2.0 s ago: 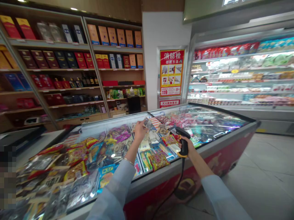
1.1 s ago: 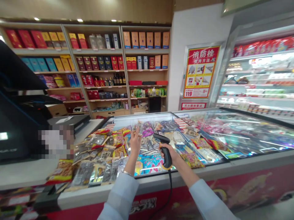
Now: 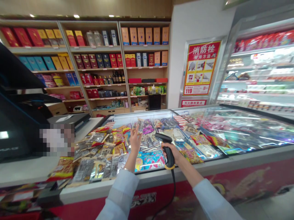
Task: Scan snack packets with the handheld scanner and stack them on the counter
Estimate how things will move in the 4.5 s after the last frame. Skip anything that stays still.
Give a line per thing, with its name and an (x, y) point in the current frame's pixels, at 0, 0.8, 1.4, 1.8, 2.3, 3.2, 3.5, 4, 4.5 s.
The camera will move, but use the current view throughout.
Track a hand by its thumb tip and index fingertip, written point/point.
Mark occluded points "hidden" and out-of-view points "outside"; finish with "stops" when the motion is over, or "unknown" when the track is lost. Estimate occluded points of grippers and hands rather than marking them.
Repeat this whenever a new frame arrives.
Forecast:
black and yellow barcode scanner: (168, 149) (168, 148) (154, 138) (129, 140) (126, 143) (126, 143) (129, 139) (184, 124) (221, 137)
clear packet of dark snacks: (139, 126) (139, 125) (109, 122) (84, 138) (91, 146) (88, 141) (87, 141) (93, 140) hidden
left hand: (141, 133)/(139, 126) (141, 133)/(139, 125) (116, 130)/(109, 121) (92, 140)/(82, 135) (88, 145)/(84, 142) (95, 143)/(88, 140) (93, 140)/(88, 138) (156, 117)/(152, 114) (192, 127)/(191, 121)
right hand: (162, 144)/(163, 148) (163, 144)/(163, 146) (149, 134)/(149, 136) (125, 137)/(125, 140) (123, 140)/(123, 143) (123, 138)/(122, 142) (126, 135)/(126, 137) (181, 120)/(181, 122) (218, 133)/(218, 135)

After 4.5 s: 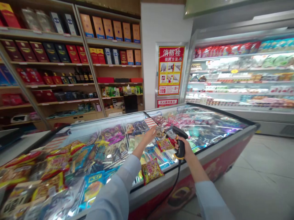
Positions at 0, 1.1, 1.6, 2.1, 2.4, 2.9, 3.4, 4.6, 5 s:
black and yellow barcode scanner: (181, 142) (183, 145) (146, 159) (127, 171) (127, 169) (128, 172) (119, 165) (59, 173) (60, 169)
clear packet of dark snacks: (159, 133) (149, 132) (128, 140) (98, 150) (98, 151) (95, 151) hidden outside outside
left hand: (157, 133)/(157, 126) (152, 139)/(149, 133) unknown
right hand: (178, 138)/(178, 139) (180, 141)/(179, 142) (142, 152)/(141, 155) (120, 168)/(121, 170) (119, 168)/(121, 171) (121, 171)/(123, 172) (111, 160)/(114, 162) (53, 170)/(52, 175) (56, 164)/(56, 170)

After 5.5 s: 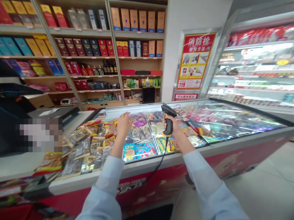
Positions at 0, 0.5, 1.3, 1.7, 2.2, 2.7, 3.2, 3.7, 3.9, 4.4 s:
black and yellow barcode scanner: (169, 120) (214, 128) (216, 132) (214, 132) (178, 132) (154, 139) (154, 140) (154, 140) (154, 138) (129, 131)
yellow and red snack packet: (189, 131) (189, 131) (189, 132) (186, 131) (149, 121) (134, 124) (133, 123) (133, 124) (126, 120) (76, 126)
left hand: (131, 118)/(130, 113) (181, 126)/(181, 121) (188, 138)/(186, 131) (187, 137)/(182, 127) (146, 120)/(149, 121) (137, 127)/(137, 123) (135, 130)/(133, 122) (135, 128)/(134, 121) (128, 123)/(127, 117) (82, 128)/(75, 124)
right hand: (166, 117)/(166, 117) (211, 123)/(210, 124) (214, 128)/(212, 129) (211, 128)/(211, 130) (175, 126)/(174, 129) (150, 133)/(149, 136) unknown

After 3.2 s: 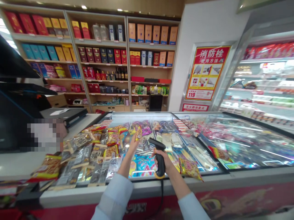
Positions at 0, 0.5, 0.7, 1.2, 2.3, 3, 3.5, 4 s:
black and yellow barcode scanner: (161, 157) (161, 158) (161, 155) (133, 143) (127, 151) (210, 148) (212, 156) (213, 161)
yellow and red snack packet: (138, 133) (139, 133) (132, 128) (81, 131) hidden hidden hidden hidden
yellow and red snack packet: (190, 168) (190, 168) (190, 168) (190, 168) (190, 168) (190, 168) (186, 149) (180, 136)
left hand: (140, 141)/(138, 131) (140, 139)/(139, 131) (133, 132)/(133, 126) (86, 133)/(80, 128) unknown

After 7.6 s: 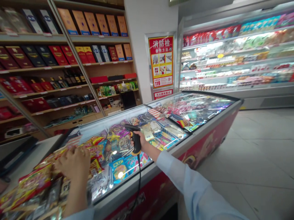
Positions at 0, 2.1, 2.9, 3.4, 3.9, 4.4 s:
black and yellow barcode scanner: (136, 138) (180, 123) (148, 139) (147, 140) (146, 140) (131, 141)
clear packet of dark snacks: (176, 118) (149, 114) (119, 132) (120, 132) (122, 132) (79, 141)
left hand: (86, 148)/(82, 146) (145, 115)/(142, 114) (121, 135)/(121, 136) (122, 135)/(121, 136) (123, 135)/(123, 137) (84, 146)/(83, 144)
right hand: (135, 131)/(131, 135) (179, 119)/(177, 120) (147, 133)/(145, 135) (145, 134)/(143, 137) (145, 134)/(144, 137) (129, 137)/(128, 139)

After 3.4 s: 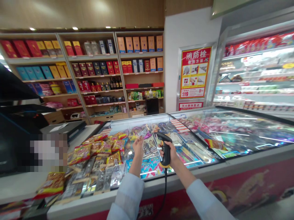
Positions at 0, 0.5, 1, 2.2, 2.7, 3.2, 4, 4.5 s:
black and yellow barcode scanner: (166, 149) (165, 148) (150, 145) (130, 154) (131, 154) (147, 146) (239, 147) (250, 149)
clear packet of dark snacks: (142, 133) (143, 133) (109, 132) (86, 147) (86, 147) hidden hidden hidden
left hand: (143, 137)/(141, 137) (144, 137)/(143, 139) (114, 136)/(114, 135) (94, 152)/(92, 145) (94, 152)/(92, 146) (99, 144)/(98, 138) (193, 135)/(191, 130) (216, 148)/(212, 137)
right hand: (165, 142)/(163, 144) (165, 142)/(163, 144) (150, 140)/(148, 142) (130, 148)/(128, 151) (130, 148)/(128, 152) (147, 140)/(144, 142) (240, 143)/(235, 143) (251, 144)/(246, 144)

